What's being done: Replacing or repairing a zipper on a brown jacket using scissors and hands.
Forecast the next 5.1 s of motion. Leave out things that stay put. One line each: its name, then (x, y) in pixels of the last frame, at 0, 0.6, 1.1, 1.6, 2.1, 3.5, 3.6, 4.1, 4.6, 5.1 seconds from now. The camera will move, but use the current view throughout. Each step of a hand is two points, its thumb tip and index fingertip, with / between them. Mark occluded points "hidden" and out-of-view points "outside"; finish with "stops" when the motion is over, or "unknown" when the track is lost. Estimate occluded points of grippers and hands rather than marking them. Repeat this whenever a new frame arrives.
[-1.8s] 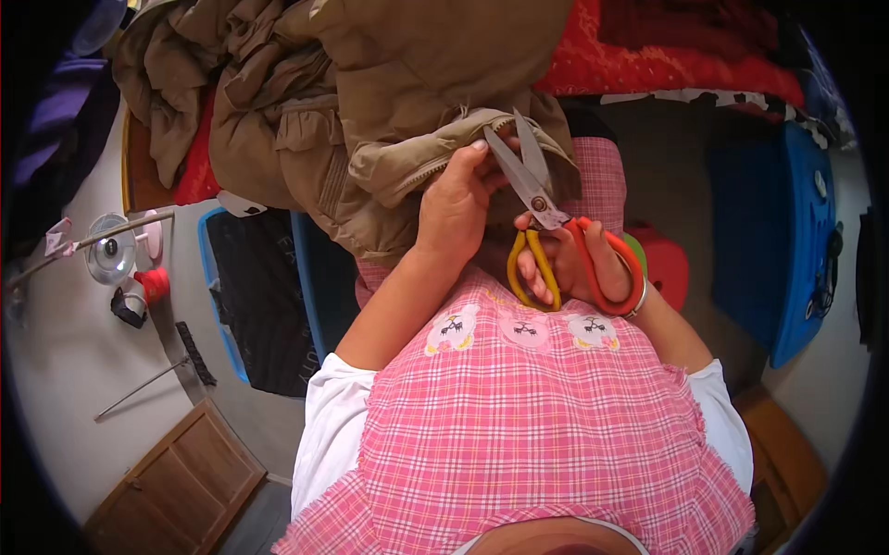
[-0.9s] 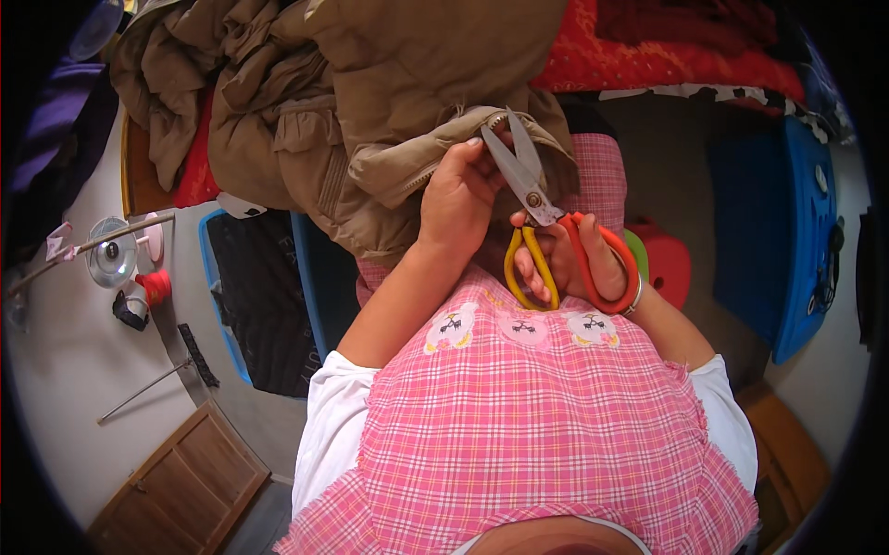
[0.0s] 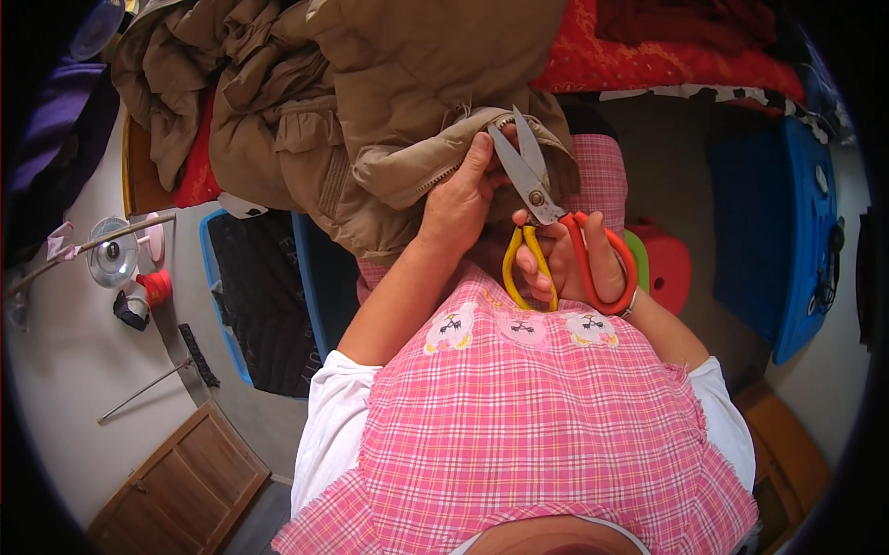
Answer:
scissors with red and yellow handles: (550, 216) (544, 238) (531, 232) (538, 224) (541, 233) (531, 228) (531, 228) (540, 223) (540, 243) (529, 235)
left hand: (478, 135)/(507, 122) (478, 165)/(497, 162) (459, 156)/(483, 150) (461, 151)/(481, 135) (472, 167)/(491, 157) (459, 148)/(488, 144) (455, 144)/(489, 139) (470, 142)/(503, 132) (475, 180)/(496, 186) (455, 189)/(478, 192)
right hand: (601, 201)/(512, 218) (599, 231)/(512, 236) (582, 224)/(502, 233) (591, 209)/(506, 229) (599, 222)/(506, 236) (588, 210)/(501, 236) (588, 207)/(503, 234) (599, 209)/(506, 225) (612, 241)/(505, 242) (592, 220)/(500, 235)

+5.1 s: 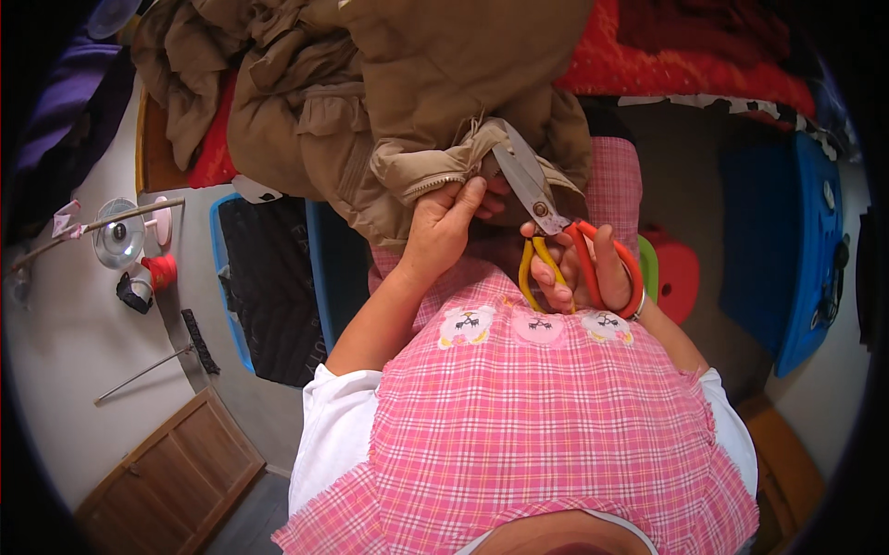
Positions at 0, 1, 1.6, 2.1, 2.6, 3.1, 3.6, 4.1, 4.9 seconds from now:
scissors with red and yellow handles: (554, 226) (643, 9) (616, 24) stops
brown padded jacket: (406, 108) (414, 80) (382, 82) (361, 102) (341, 112) (349, 122) (376, 135) (374, 97) (373, 91)
left hand: (479, 181)/(500, 186) (425, 172)/(443, 175) (428, 171)/(448, 181) (448, 199)/(453, 216) (453, 226)/(451, 206) (482, 321)/(461, 291) (374, 317)/(357, 307) (385, 205)/(371, 169) (476, 269)/(458, 261)
right hand: (612, 217)/(522, 229) (630, 25)/(651, 10) (493, 170)/(472, 168) (502, 234)/(496, 230) (504, 203)/(487, 199) (533, 307)/(518, 277) (635, 250)/(672, 221) (578, 180)/(603, 160) (526, 270)/(526, 248)

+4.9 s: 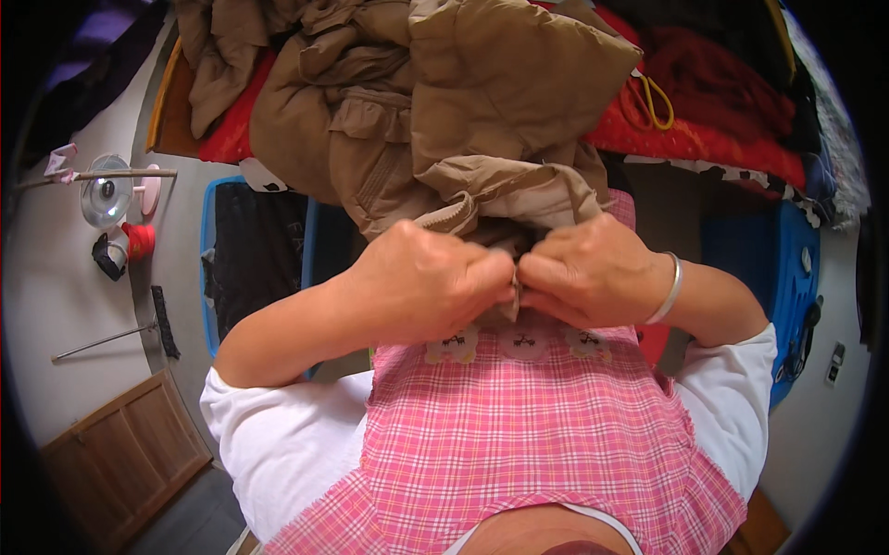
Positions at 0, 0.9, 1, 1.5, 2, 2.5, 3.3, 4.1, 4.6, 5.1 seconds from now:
brown padded jacket: (431, 108) (431, 120) (431, 121) (439, 127) (440, 135) (440, 123) stops
left hand: (494, 291)/(481, 282) (472, 279)/(480, 240) (479, 275)/(492, 246) (510, 308)/(486, 287) (500, 326)/(476, 307) (496, 279)/(486, 281) (524, 238)/(538, 230) (525, 251)/(529, 249) (536, 246)/(529, 262) (432, 186)/(440, 197)
right hand: (537, 298)/(541, 279) (584, 255)/(587, 242) (584, 258)/(583, 241) (558, 299)/(562, 284) (556, 328)/(578, 317) (557, 258)/(571, 254) (541, 254)/(534, 260) (552, 243)/(542, 255) (549, 249)/(534, 259) (581, 285)/(574, 297)

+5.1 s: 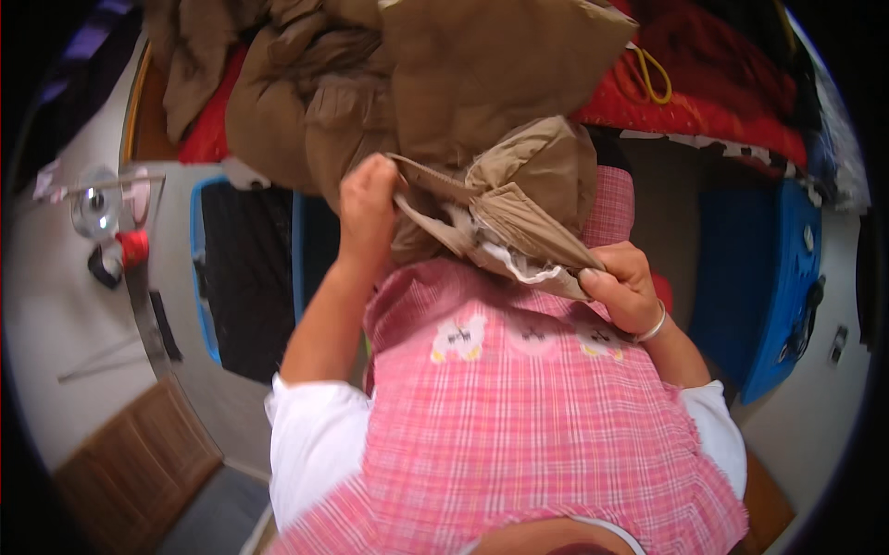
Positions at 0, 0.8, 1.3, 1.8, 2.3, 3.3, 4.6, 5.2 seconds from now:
brown padded jacket: (417, 111) (417, 114) (413, 117) (423, 114) (429, 140) (414, 113) stops
left hand: (414, 175)/(423, 186) (505, 243)/(498, 237) (521, 274)/(503, 276) (521, 304)/(507, 307) (458, 296)/(457, 319) (504, 248)/(511, 247) (483, 202)/(499, 209) (484, 194)/(496, 205)
right hand: (578, 276)/(572, 288) (556, 268)/(541, 239) (546, 267)/(548, 268) (562, 300)/(580, 295) (636, 264)/(618, 272) (538, 244)/(525, 228) (522, 206)/(514, 184) (534, 197)/(526, 191)

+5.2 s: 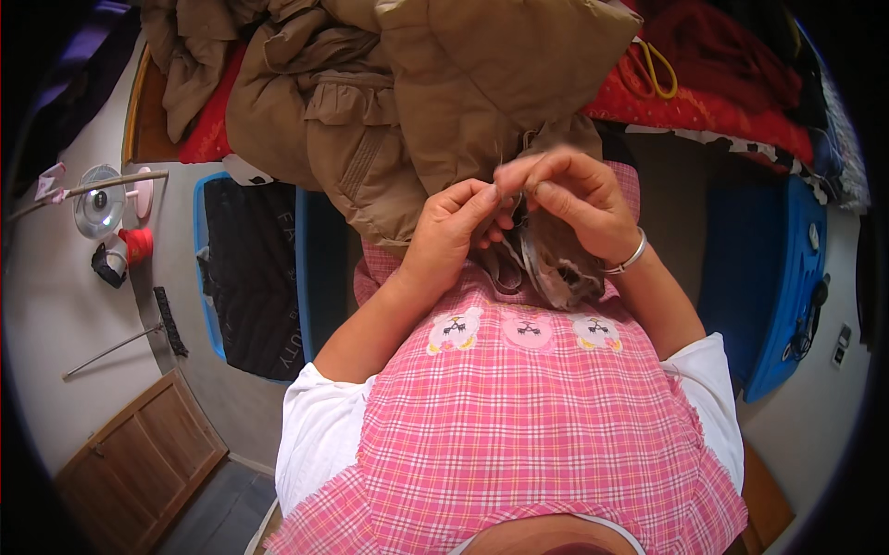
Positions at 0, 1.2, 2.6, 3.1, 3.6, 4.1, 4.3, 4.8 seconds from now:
left hand: (488, 187)/(501, 199) (480, 185)/(500, 181) (526, 265)/(515, 252) (510, 229)/(514, 235) (519, 211)/(526, 208) (466, 252)/(448, 261) (404, 242)/(385, 259) (416, 231)/(406, 204)
right hand: (538, 190)/(531, 185) (517, 196)/(514, 183) (553, 208)/(556, 185) (517, 201)/(506, 189) (527, 187)/(527, 174) (566, 219)/(593, 215) (633, 172)/(643, 179) (627, 151)/(630, 143)

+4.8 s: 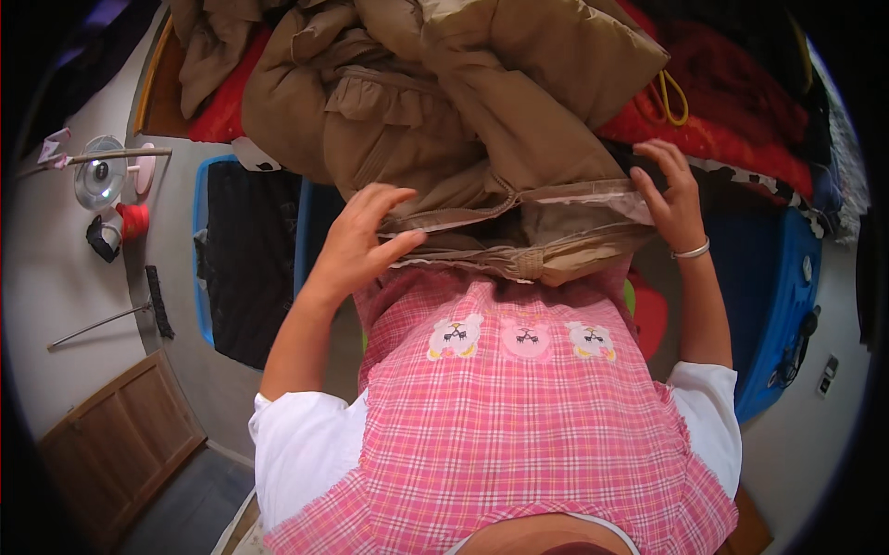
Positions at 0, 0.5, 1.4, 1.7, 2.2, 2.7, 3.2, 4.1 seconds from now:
brown padded jacket: (442, 118) (440, 120) (446, 116) (442, 112) (441, 112) (447, 115) (460, 114) (463, 113)
left hand: (422, 234)/(414, 205) (485, 172)/(483, 169) (459, 156)/(445, 171) (457, 162)/(439, 180) (409, 151)/(410, 171) (381, 142)/(390, 154) (593, 214)/(582, 210) (570, 191)/(568, 192)
right hand: (635, 171)/(638, 164) (546, 152)/(541, 141) (574, 151)/(576, 156) (577, 160)/(578, 164) (617, 132)/(614, 140) (631, 155)/(626, 151) (628, 159)/(614, 163) (640, 183)/(629, 164)

